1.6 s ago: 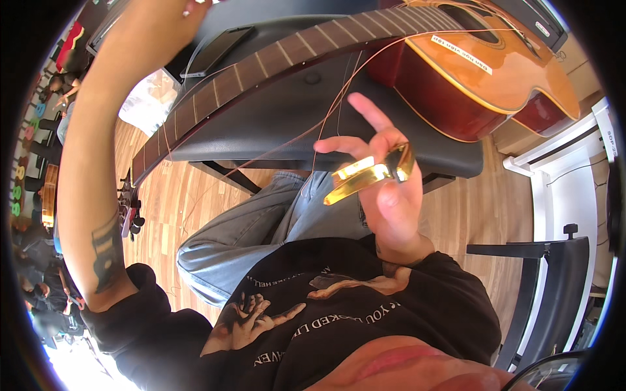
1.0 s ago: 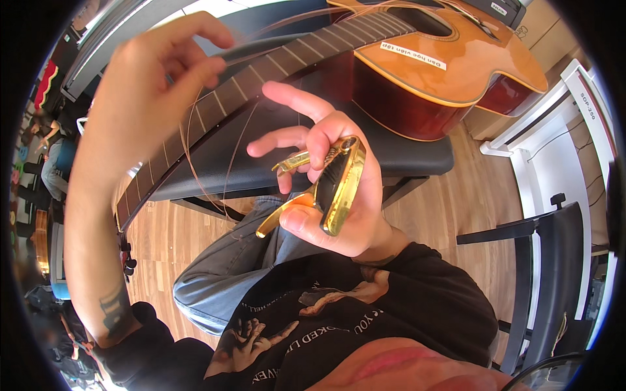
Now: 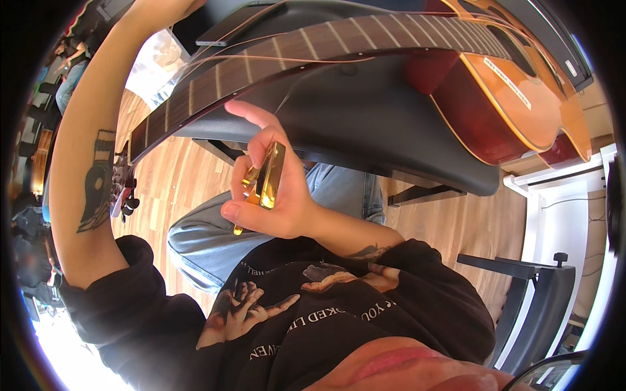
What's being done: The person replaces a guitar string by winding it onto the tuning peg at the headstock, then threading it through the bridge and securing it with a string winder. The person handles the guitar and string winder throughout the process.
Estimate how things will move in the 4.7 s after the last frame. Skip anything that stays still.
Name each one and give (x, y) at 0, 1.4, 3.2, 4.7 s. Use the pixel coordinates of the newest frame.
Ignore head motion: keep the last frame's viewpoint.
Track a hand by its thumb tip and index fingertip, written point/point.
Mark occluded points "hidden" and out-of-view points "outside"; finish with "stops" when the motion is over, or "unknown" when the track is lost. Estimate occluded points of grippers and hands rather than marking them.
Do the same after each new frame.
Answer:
orange acoustic guitar: (479, 73) (479, 73) (479, 73) (494, 68)
gold capo with pin puller: (262, 181) (185, 195) (283, 133) (252, 137)
loose copper guitar strings: (264, 57) (212, 63) (294, 18) (378, 13)
left hand: (204, 2)/outside (142, 74)/(156, 50) outside (263, 77)/(306, 19)
right hand: (228, 221)/(254, 160) (196, 207)/(159, 159) (255, 146)/(246, 85) (225, 150)/(233, 106)

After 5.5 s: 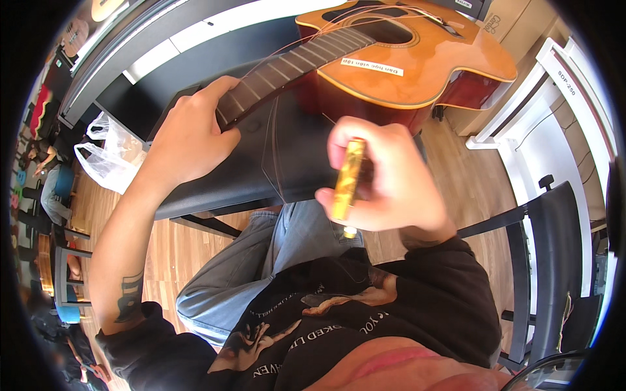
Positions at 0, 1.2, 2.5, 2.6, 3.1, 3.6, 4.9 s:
orange acoustic guitar: (372, 64) (306, 112) (352, 130) (361, 122) (349, 131) stops
gold capo with pin puller: (349, 184) (355, 71) (463, 33) (461, 30) (423, 10) (415, 12) (428, 9)
left hand: (225, 129)/(234, 87) (139, 200)/(149, 148) (302, 259)/(352, 126) (327, 244)/(352, 117) (389, 12)/outside outside (401, 24)/(406, 18)
right hand: (328, 201)/(348, 165) (382, 73)/(326, 45) (432, 27)/outside (422, 20)/outside outside outside/(412, 12) (434, 2)/outside

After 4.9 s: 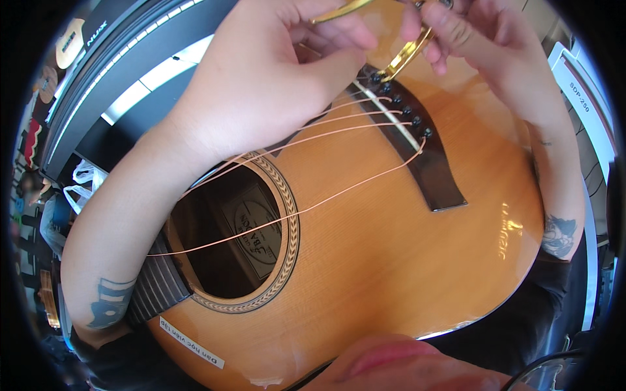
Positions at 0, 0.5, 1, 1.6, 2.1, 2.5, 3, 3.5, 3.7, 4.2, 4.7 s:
gold capo with pin puller: (411, 24) (422, 20) (431, 28) (434, 32) (424, 42) (416, 44) (427, 56) (422, 52) (425, 57) (424, 59) (427, 63)
black bridge pins: (391, 94) (391, 94) (391, 94) (391, 94) (391, 94) (369, 61) (366, 44) (376, 47) (375, 55) (394, 81) (404, 82)
left hand: (365, 59)/(375, 45) (364, 74)/(375, 56) (376, 77)/(378, 58) (371, 49)/(386, 28) (359, 69)/(380, 43) (368, 72)/(380, 54) (361, 45)/(373, 31) (363, 58)/(363, 40) (368, 65)/(362, 45) (382, 100)/(398, 73) (397, 103)/(410, 79)
right hand: (421, 11)/(401, 3) (417, 36)/(411, 36) (414, 13)/(403, 29) (426, 27)/(421, 34) (429, 20)/(415, 30) (428, 13)/(425, 29) (431, 31)/(427, 36) (422, 33)/(417, 37) (425, 34)/(417, 41) (420, 36)/(409, 44) (424, 36)/(415, 47)

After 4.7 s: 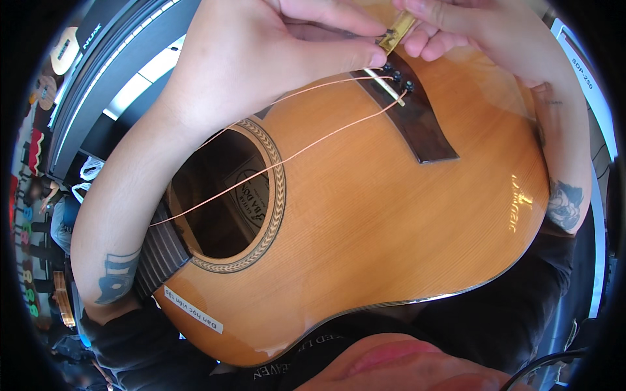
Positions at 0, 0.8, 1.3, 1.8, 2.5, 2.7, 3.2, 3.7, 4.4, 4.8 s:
gold capo with pin puller: (402, 23) (407, 9) (421, 14) (429, 18) (485, 31) (468, 20) (516, 35) (520, 44) (509, 39) (447, 27)
black bridge pins: (379, 43) (389, 39) (405, 44) (401, 12) (388, 8) (389, 6) (378, 11) (367, 16) (367, 27) (315, 26)
left hand: (370, 62)/(382, 38) (379, 55)/(387, 44) (372, 61)/(394, 45) (358, 24)/(371, 3) outside outside outside outside/(408, 27) outside/(382, 17) outside/(318, 6)
right hand: outside/(390, 11) outside outside/(403, 5) outside/(408, 4) outside outside outside/(476, 9) (404, 1)/(467, 17) outside (440, 2)/outside

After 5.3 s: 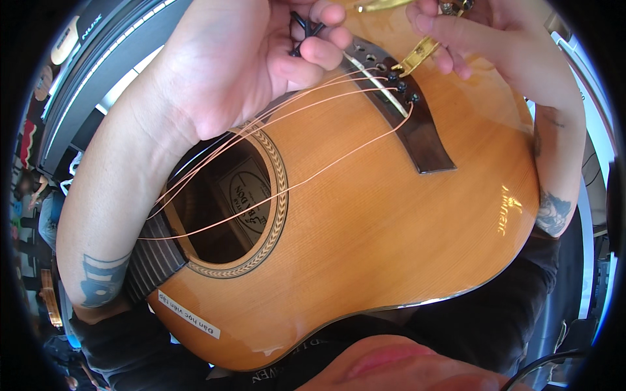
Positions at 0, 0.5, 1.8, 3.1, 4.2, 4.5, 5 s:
gold capo with pin puller: (430, 24) (420, 27) (408, 31) (418, 45) (420, 39) (422, 28) (435, 43)
black bridge pins: (305, 31) (306, 41) hidden (301, 27) (334, 34) (339, 27) (359, 34)
left hand: (311, 4)/(331, 24) outside/(327, 29) (378, 57)/(371, 58) outside/(295, 17) (393, 79)/(373, 82) (393, 31)/(379, 57) (364, 13)/(379, 59)
right hand: (424, 33)/(417, 21) (409, 39)/(393, 40) (403, 27)/(381, 16) (414, 27)/(394, 28) (419, 18)/(402, 22) (427, 6)/(412, 10) (430, 51)/(407, 37)

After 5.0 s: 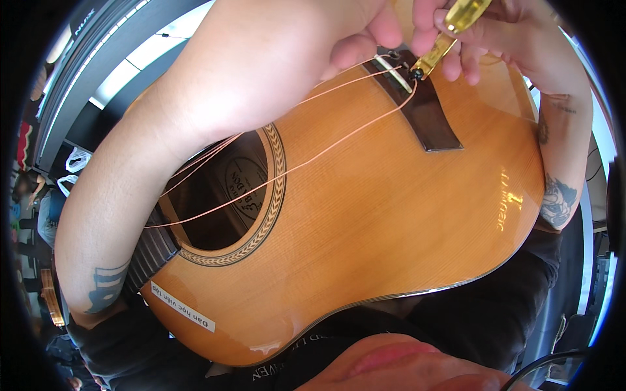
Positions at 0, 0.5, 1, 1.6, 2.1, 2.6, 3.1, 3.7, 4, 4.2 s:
orange acoustic guitar: (289, 195) (289, 195) (289, 195) (289, 195) (327, 167) (404, 143) (427, 151) (326, 164) stops
gold capo with pin puller: (452, 27) (452, 38) (451, 30) (426, 12) (490, 76) (539, 83) (544, 64) outside outside outside
black bridge pins: (374, 12) (399, 24) (427, 40) outside outside hidden hidden (255, 139) hidden hidden
left hand: outside/(397, 40) (416, 95)/(431, 82) (431, 17)/(415, 34) outside outside/(237, 2) (219, 66)/(217, 85) (222, 73)/(222, 133) (241, 115)/(245, 130) (207, 68)/(202, 100) (207, 88)/(198, 98)
right hand: (447, 35)/(422, 18) (437, 30)/(418, 26) (440, 10)/(427, 14) (415, 24)/(370, 4) (496, 80)/(479, 56) (541, 95)/(534, 78) (534, 59)/(527, 62) outside outside outside

